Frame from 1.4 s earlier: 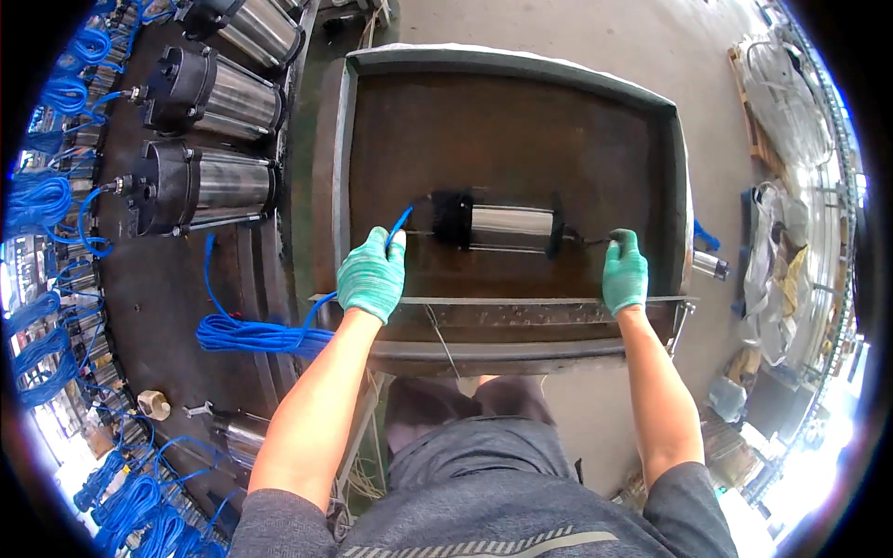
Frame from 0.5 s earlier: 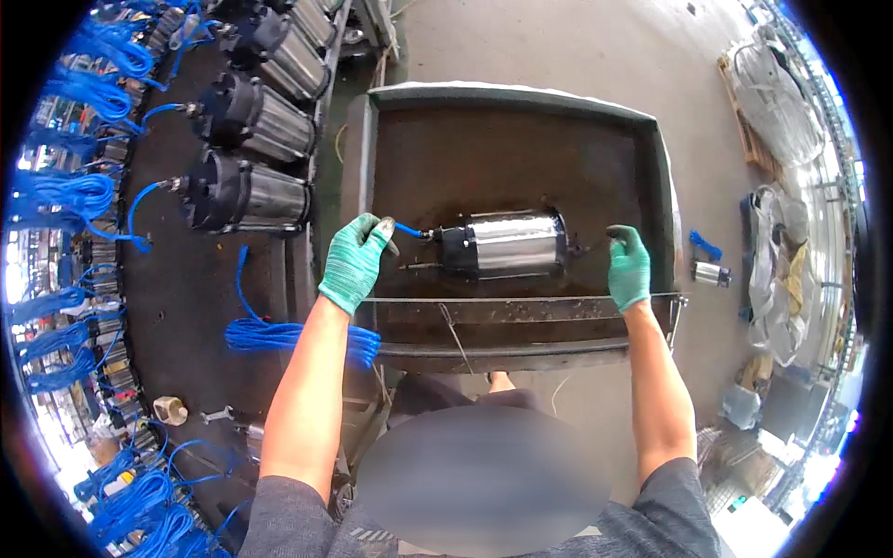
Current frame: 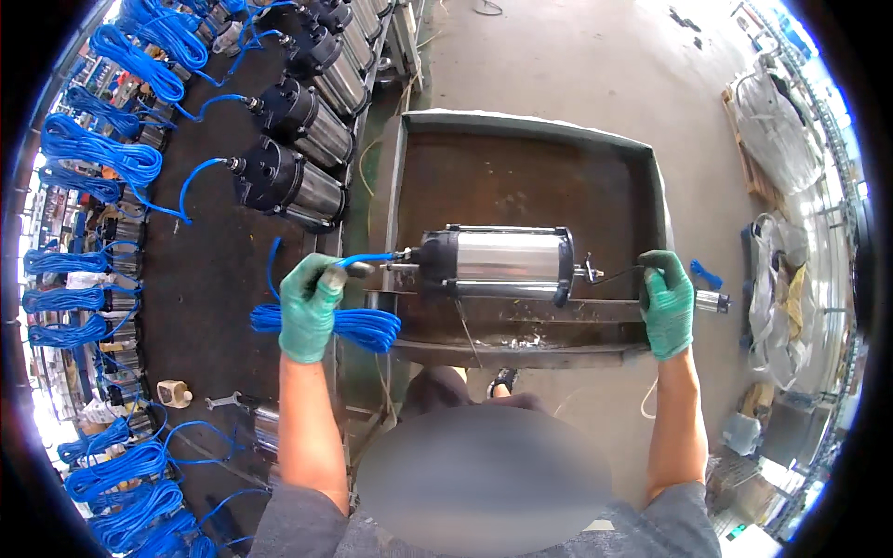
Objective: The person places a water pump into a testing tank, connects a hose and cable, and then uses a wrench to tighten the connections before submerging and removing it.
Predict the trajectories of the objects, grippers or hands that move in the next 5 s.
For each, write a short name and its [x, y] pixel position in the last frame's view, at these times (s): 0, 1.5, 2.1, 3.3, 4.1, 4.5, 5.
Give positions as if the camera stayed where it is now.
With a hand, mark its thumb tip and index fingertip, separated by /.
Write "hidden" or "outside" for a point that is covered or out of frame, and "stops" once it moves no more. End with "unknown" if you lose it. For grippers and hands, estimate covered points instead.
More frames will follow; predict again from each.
steel water pump with black end caps: [497, 264] [508, 336] stops
coiled blue power cable: [332, 325] [338, 331] [305, 331] [270, 319] stops
large steel open-end wrench: hidden hidden hidden hidden [631, 269] [704, 279] [431, 415]
thin metal lifting hook: [624, 272] [611, 393] [618, 408] hidden hidden hidden hidden
left hand: [344, 270]/[350, 274] [376, 384]/[373, 359] [318, 344]/[317, 316] [439, 331]/[447, 308] [390, 445]/[360, 408] [536, 429]/[525, 416] [475, 439]/[475, 429]
right hand: [648, 274]/[641, 263] [620, 389]/[615, 387] [620, 400]/[616, 400] [677, 350]/[674, 351] [630, 298]/[624, 294] [693, 316]/[683, 309] [550, 408]/[542, 382]

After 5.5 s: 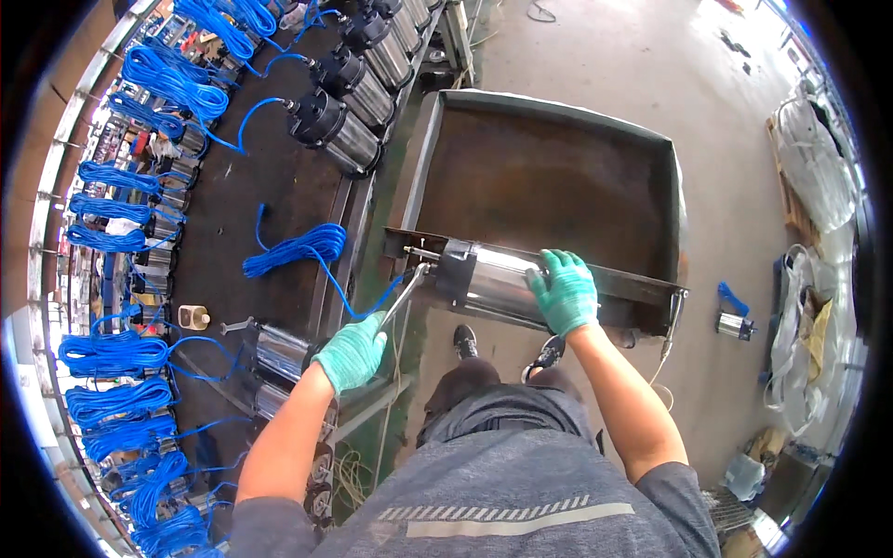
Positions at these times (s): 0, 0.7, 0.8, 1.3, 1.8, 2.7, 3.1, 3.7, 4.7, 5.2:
large steel open-end wrench: [396, 306] [424, 306] [423, 308] [399, 305] [386, 265] [415, 321] [385, 299] [387, 255] [402, 242] [405, 238]
left hand: [380, 340]/[383, 319] [429, 327]/[422, 321] [426, 334]/[422, 330] [381, 344]/[376, 324] [372, 264]/[373, 270] [415, 346]/[406, 339] [368, 337]/[364, 330] [377, 259]/[365, 255] [386, 238]/[372, 238] [391, 231]/[383, 230]

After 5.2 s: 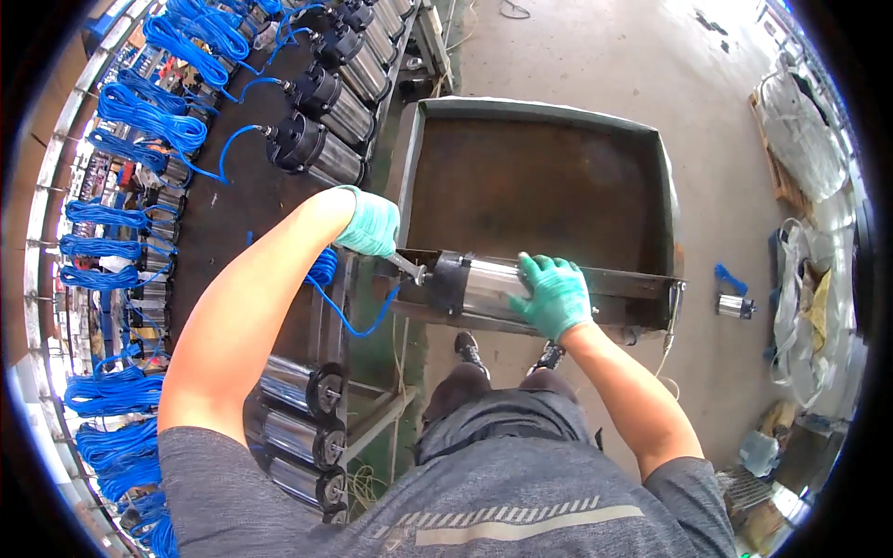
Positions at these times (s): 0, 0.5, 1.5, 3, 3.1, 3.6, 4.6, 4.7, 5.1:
large steel open-end wrench: [396, 259] [397, 307] [395, 318] [404, 316] [403, 315] [419, 318] [395, 310] [393, 308] [387, 280]
left hand: [380, 254]/[373, 253] [391, 332]/[378, 327] [379, 353]/[374, 345] [392, 354]/[386, 345] [393, 352]/[386, 342] [421, 358]/[407, 354] [385, 342]/[381, 337] [383, 336]/[377, 330] [373, 279]/[370, 289]
right hand: [511, 296]/[527, 258] [513, 325]/[521, 252] [510, 322]/[522, 252] [521, 326]/[517, 256] stops

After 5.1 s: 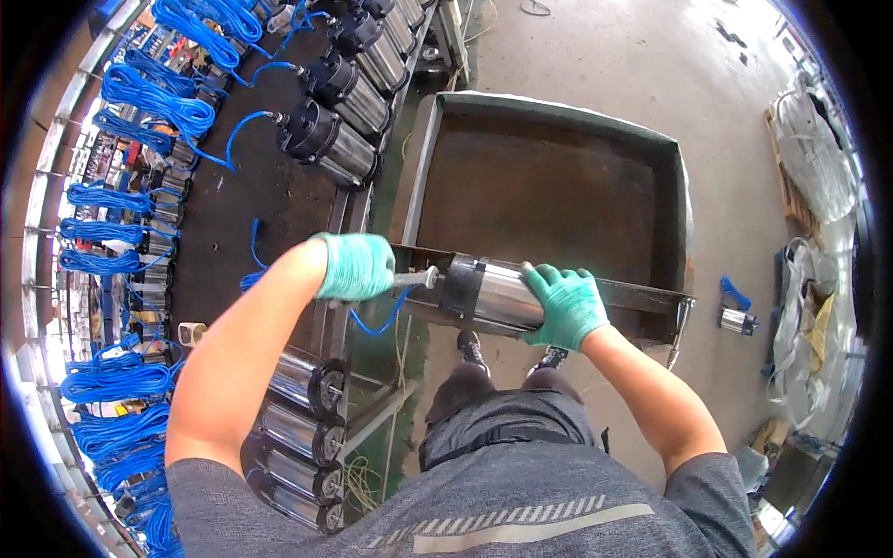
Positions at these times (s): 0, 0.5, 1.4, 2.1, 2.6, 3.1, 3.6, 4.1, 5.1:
large steel open-end wrench: [399, 282] [425, 276] [437, 329] [490, 344] [717, 308] [657, 253] [649, 262] [647, 266] [642, 262]
left hand: [384, 280]/[381, 290] [405, 274]/[406, 273] [441, 366]/[444, 358] [484, 390]/[497, 378] [480, 379]/[487, 366] [445, 397]/[431, 379] [436, 404]/[425, 389] [442, 398]/[431, 387] [440, 395]/[431, 388]
right hand: [530, 335]/[531, 265] [530, 338]/[529, 266] [534, 339]/[529, 268] [519, 368]/[517, 324] [715, 324]/[708, 319] [657, 266]/[652, 259] [655, 280]/[648, 272] [639, 306]/[633, 296] [636, 301]/[639, 286]

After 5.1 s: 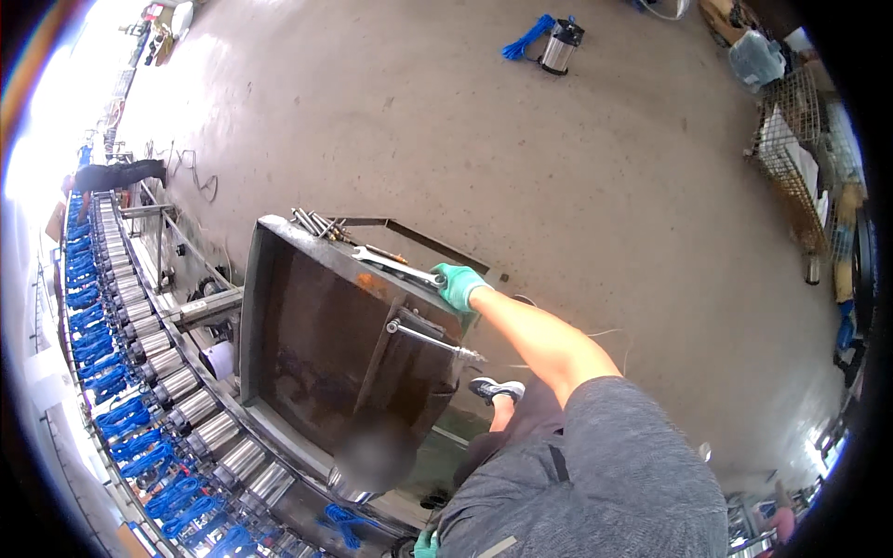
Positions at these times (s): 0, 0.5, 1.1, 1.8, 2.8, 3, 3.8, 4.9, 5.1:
air hose with metal nozzle: [424, 339] [424, 339] [453, 320] [330, 498] [365, 507] [364, 511] [404, 401] [427, 337] [427, 337]
left hand: [436, 515]/[435, 512] [427, 534]/[424, 528] [367, 521]/[352, 513] [339, 538]/[312, 522] [349, 486]/[350, 486] [350, 488]/[352, 484] [334, 506]/[323, 499] [336, 517]/[332, 511] [339, 519]/[333, 512]
right hand: [443, 287]/[432, 270] [468, 256]/[468, 241] [510, 343]/[512, 320] [378, 503]/[365, 494] [351, 454]/[341, 446] [347, 447]/[337, 436] [463, 410]/[467, 398] [467, 371]/[463, 358] [472, 383]/[471, 367]

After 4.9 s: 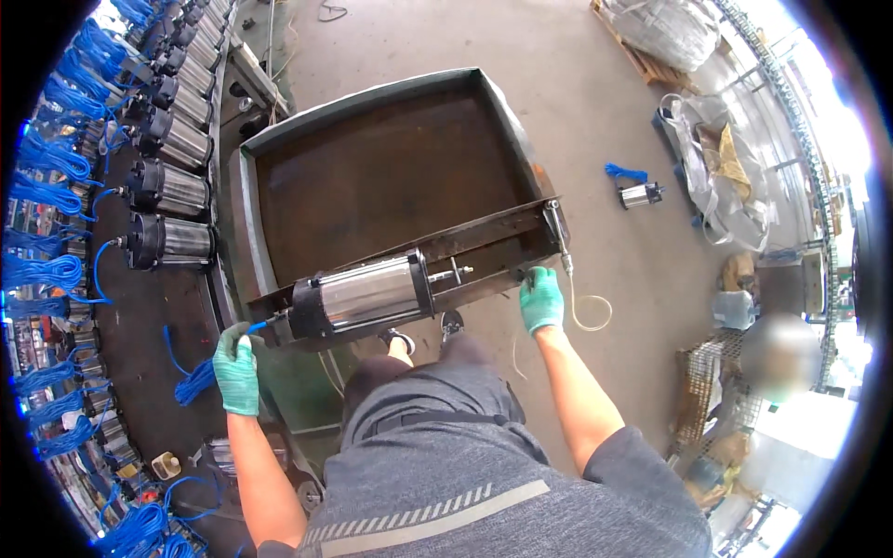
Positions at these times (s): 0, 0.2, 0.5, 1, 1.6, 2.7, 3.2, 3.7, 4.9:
steel water pump with black end caps: [361, 296] [361, 296] [361, 296] [361, 296] [360, 296] [304, 219] [355, 216] [365, 225] [364, 226]
coiled blue power cable: [198, 379] [198, 379] [208, 371] [206, 371] [206, 370] [195, 366] [191, 370] [195, 369] [211, 359]
thin metal lifting hook: [525, 276] [522, 281] [561, 345] [535, 295] [467, 268] [405, 176] [433, 199] [433, 208] [431, 209]
left hand: [246, 338]/[248, 325] [247, 343]/[247, 329] [258, 352]/[262, 350] [262, 345]/[267, 353] [260, 337]/[267, 347] [213, 254]/[225, 264] [279, 234]/[285, 246] [293, 240]/[292, 255] [283, 250]/[281, 256]
right hand: [525, 283]/[532, 271] [524, 293]/[534, 281] [591, 328]/[590, 321] [569, 303]/[565, 302] [465, 249]/[466, 260] [407, 140]/[407, 150] [436, 171]/[439, 177] [441, 189]/[445, 192] [439, 189]/[444, 190]

